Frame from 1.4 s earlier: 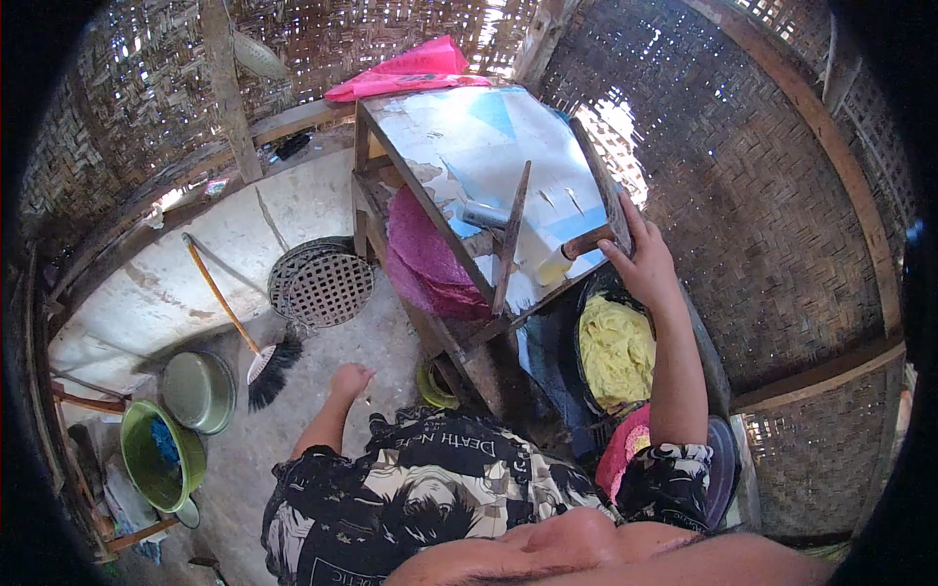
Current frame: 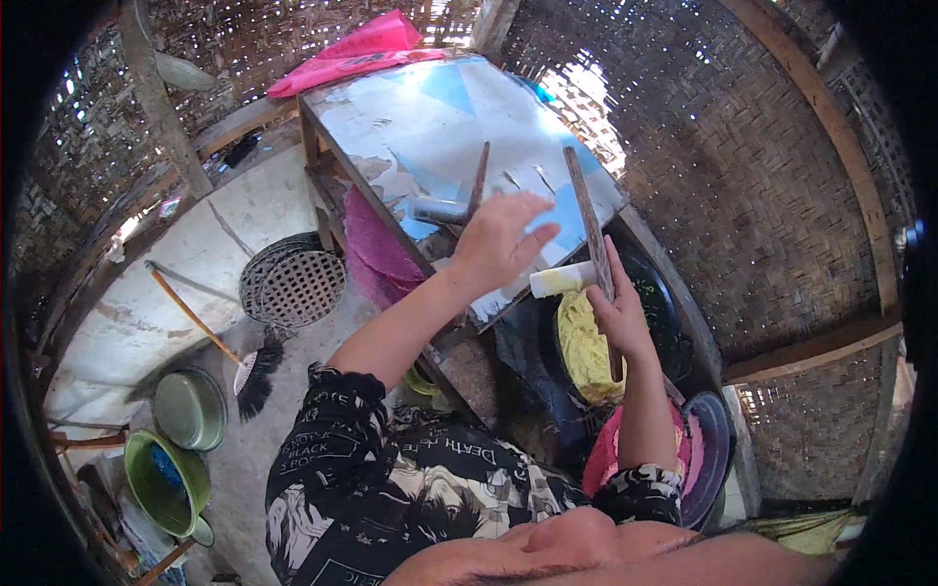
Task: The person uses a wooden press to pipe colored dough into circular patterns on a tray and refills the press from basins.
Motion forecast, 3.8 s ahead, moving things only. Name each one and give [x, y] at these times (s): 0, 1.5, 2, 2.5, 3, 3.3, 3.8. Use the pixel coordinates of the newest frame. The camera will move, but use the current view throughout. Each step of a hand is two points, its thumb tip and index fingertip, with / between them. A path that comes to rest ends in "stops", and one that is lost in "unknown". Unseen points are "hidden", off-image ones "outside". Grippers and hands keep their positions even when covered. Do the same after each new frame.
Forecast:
wooden press with metal barrel: [469, 209] [469, 209] [469, 209] [456, 220] [474, 204] [438, 224] [380, 242]
wooden plunger with yellow-stained white piston: [594, 270] [599, 393] [583, 342] [559, 272] stops
wooden spatula for yellow dough: [673, 390] [673, 390] [673, 390] [673, 390] [652, 360] [653, 360] [670, 336]
left hand: [557, 232]/[552, 212] [584, 394]/[596, 358] [454, 251]/[460, 226] [440, 220]/[451, 180] [483, 212]/[478, 189] [463, 225]/[461, 207] [426, 265]/[409, 219]
right hand: [586, 292]/[608, 241] [610, 368]/[553, 377] [590, 318]/[554, 319] [553, 267]/[561, 260] [639, 359]/[646, 364] [645, 338]/[655, 344] [656, 335]/[663, 334]

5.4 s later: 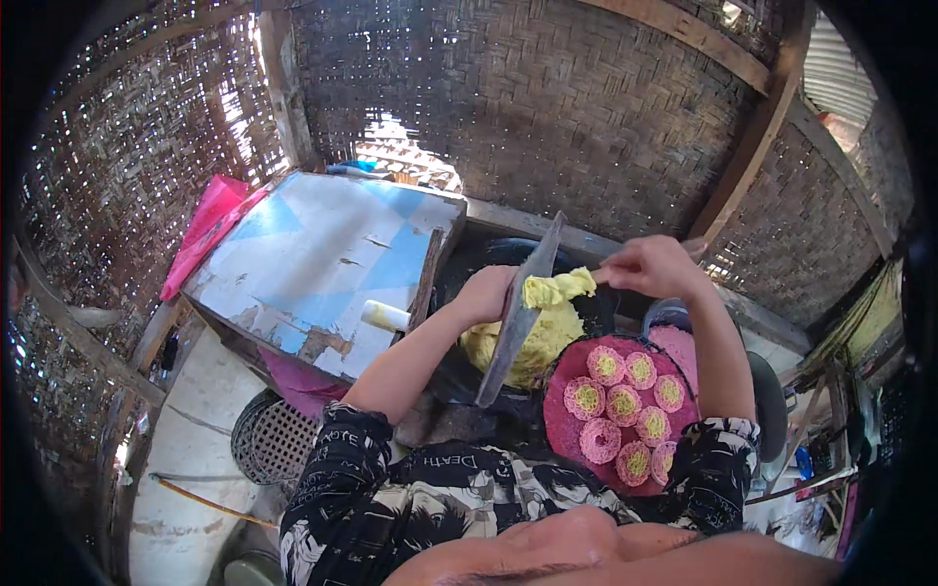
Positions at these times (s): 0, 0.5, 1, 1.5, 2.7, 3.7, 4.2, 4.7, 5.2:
wooden press with metal barrel: [520, 306] [493, 291] [523, 295] [491, 284] [510, 296] [515, 258] [490, 259] [278, 302] [267, 349]
wooden spatula for yellow dough: [604, 275] [584, 270] [604, 265] [604, 247] [582, 257] [568, 259] [552, 284] [556, 306] [558, 324]
left hand: [524, 299]/[523, 281] [496, 284]/[493, 272] [517, 293]/[510, 276] [503, 282]/[500, 267] [511, 292]/[503, 280] [512, 251]/[510, 245] [492, 250]/[492, 248] [320, 300]/[316, 281] [301, 355]/[297, 334]
right hand: [617, 282]/[614, 270] [576, 282]/[579, 277] [554, 290]/[558, 277] [608, 265]/[621, 254] [537, 290]/[536, 281] [567, 264]/[584, 267] [550, 288]/[564, 287] [501, 292]/[509, 263] [419, 331]/[430, 330]

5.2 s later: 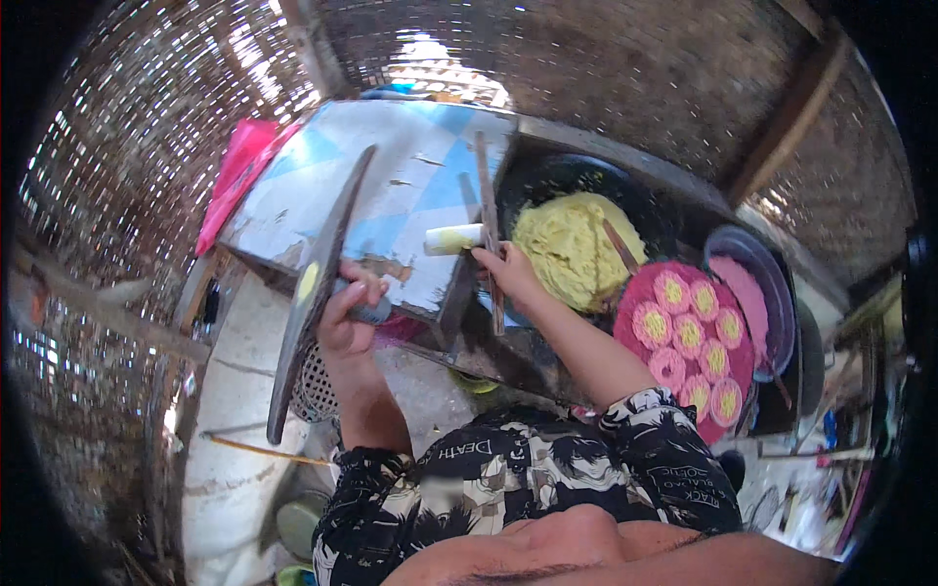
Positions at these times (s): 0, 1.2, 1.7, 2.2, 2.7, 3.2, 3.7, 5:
wooden press with metal barrel: [317, 289] [548, 443] [546, 437] [547, 431] [556, 443] [551, 452] [597, 474] [605, 483]
wooden plunger with yellow-stained white piston: [481, 236] [627, 545] [626, 546] [626, 536] [631, 533] [618, 541] [617, 559] [620, 534]
left hand: [355, 289]/[348, 267] [575, 459]/[595, 426] [570, 460]/[588, 426] [572, 455]/[589, 422] [571, 452]/[593, 434] [561, 464]/[581, 444] [614, 471]/[628, 438] [605, 507]/[616, 491]
right hand: [475, 251]/[486, 250] [622, 507]/[612, 477] [626, 498]/[695, 477] [631, 498]/[682, 490] [652, 515]/[707, 521] [691, 505]/[737, 500] [608, 490]/[714, 443] [586, 557]/[566, 536]

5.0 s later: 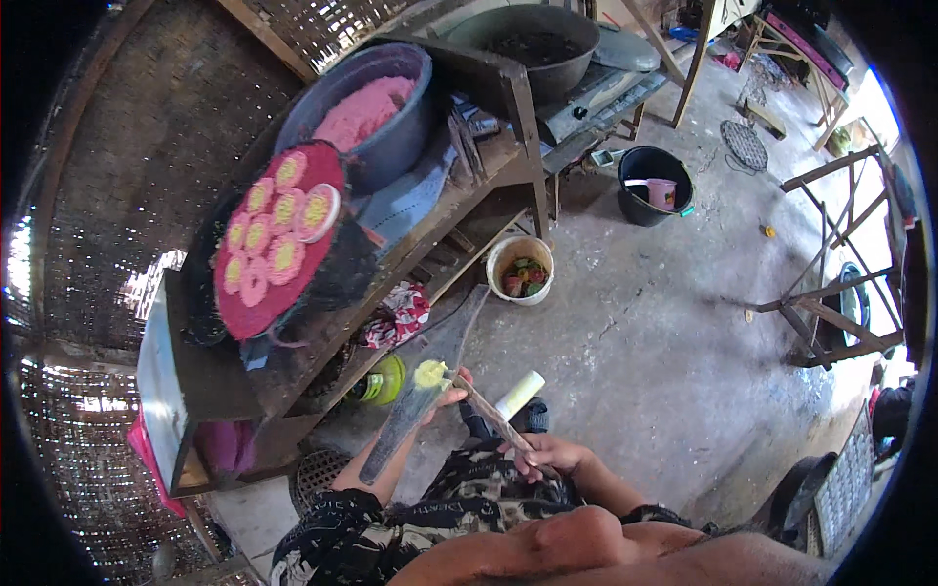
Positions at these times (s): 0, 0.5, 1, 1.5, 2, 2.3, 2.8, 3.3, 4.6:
wooden press with metal barrel: [425, 384] [434, 342] [415, 368] [396, 380] [403, 375] [414, 372] [438, 367] [426, 295] [166, 297]
wooden plunger with yellow-stained white piston: [498, 413] [501, 332] [494, 204] hidden hidden hidden hidden hidden hidden
wooden plunger with clean white piston: hidden hidden hidden hidden hidden hidden [522, 328] [524, 353] [176, 233]
left hand: [464, 400]/[463, 372] [460, 351]/[455, 330] [441, 371]/[431, 345] [421, 381]/[410, 356] [429, 378]/[422, 355] [444, 380]/[441, 353] [473, 374]/[461, 334] [475, 329]/[484, 276] [178, 306]/[169, 275]
right hand: [530, 458]/[502, 450] [529, 357]/[527, 347] [488, 222]/[496, 217] [458, 194]/[465, 183] [463, 211]/[461, 209] [464, 241]/[459, 242] [568, 396]/[561, 386] [591, 429]/[595, 383] [172, 301]/[190, 191]

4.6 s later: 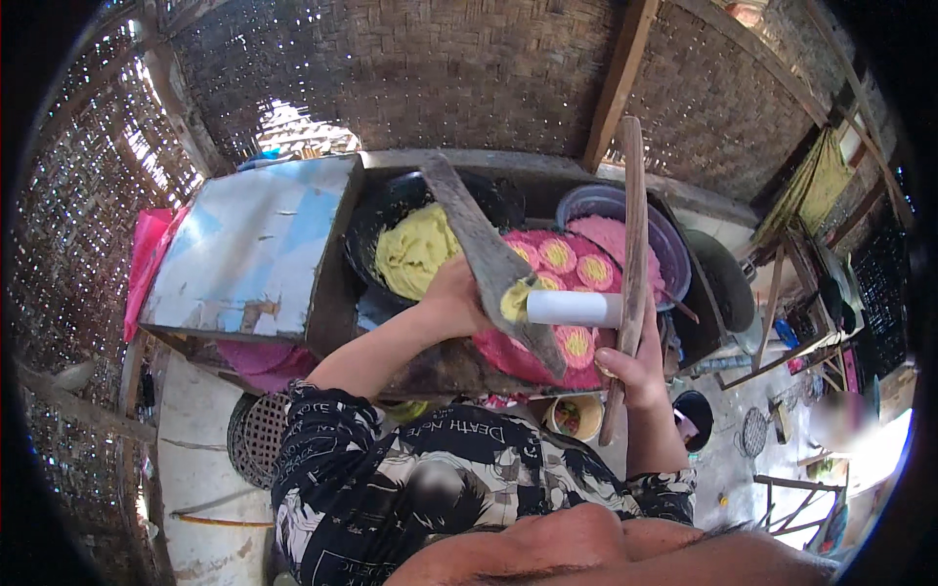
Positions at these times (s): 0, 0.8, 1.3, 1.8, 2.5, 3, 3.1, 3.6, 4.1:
wooden press with metal barrel: [501, 281] [522, 270] [570, 291] [553, 300] [529, 292] [429, 300] [385, 322] [382, 399] [396, 393]
wooden plunger with clean white piston: [623, 305] [559, 260] [621, 264] [578, 277] [556, 276] [442, 290] [395, 307] [391, 368] [406, 367]
left hand: [522, 314]/[527, 275] [542, 299]/[536, 253] [521, 178]/[541, 113] [446, 196]/[494, 176] [431, 189]/[480, 168] [452, 305]/[446, 276] [408, 316]/[397, 293] [385, 402]/[385, 395] [404, 401]/[396, 398]
right hand: [600, 357]/[630, 274] [553, 319]/[577, 239] [678, 306]/[609, 335] [619, 294]/[601, 313] [606, 310]/[591, 310] [605, 294]/[598, 280] [638, 309]/[640, 307] [631, 339]/[636, 341] [634, 337]/[637, 341]

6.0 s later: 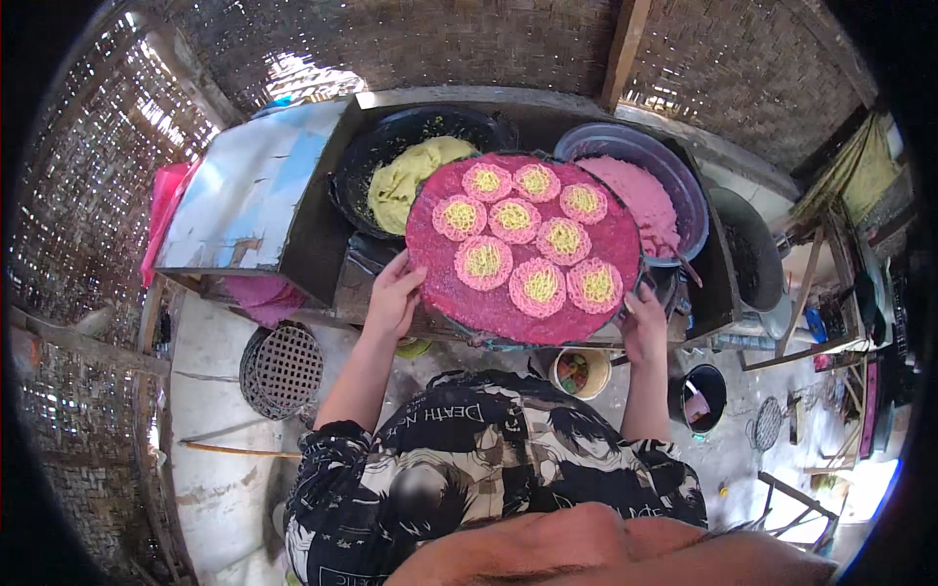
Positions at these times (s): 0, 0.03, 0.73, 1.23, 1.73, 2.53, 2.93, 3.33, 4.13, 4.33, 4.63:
round pink tray with dough rosettes: [523, 248] [520, 242] [447, 144] [349, 81] [232, 148] [260, 220] stops
stack of colored ring molds: hidden hidden [555, 295] [555, 295] [555, 295] [555, 295] [555, 295] [555, 295] [523, 271] [513, 264] [497, 252]
left hand: [420, 266]/[419, 244] [416, 262]/[416, 240] [326, 154]/[333, 135] [221, 130]/[240, 116] [172, 259]/[233, 237] [215, 313]/[222, 310] [217, 303]/[217, 288] [206, 326]/[212, 313] [387, 223]/[386, 204] [404, 235]/[402, 222] [434, 283]/[427, 236]
right hand: [628, 290]/[626, 270] [631, 285]/[628, 266] [623, 186]/[617, 167] [545, 68]/[541, 55] [340, 99]/[338, 94] [331, 196]/[334, 187] [357, 197]/[368, 204] [571, 268]/[574, 257] [546, 308]/[524, 288] [542, 318]/[527, 298] [509, 267]/[489, 234]

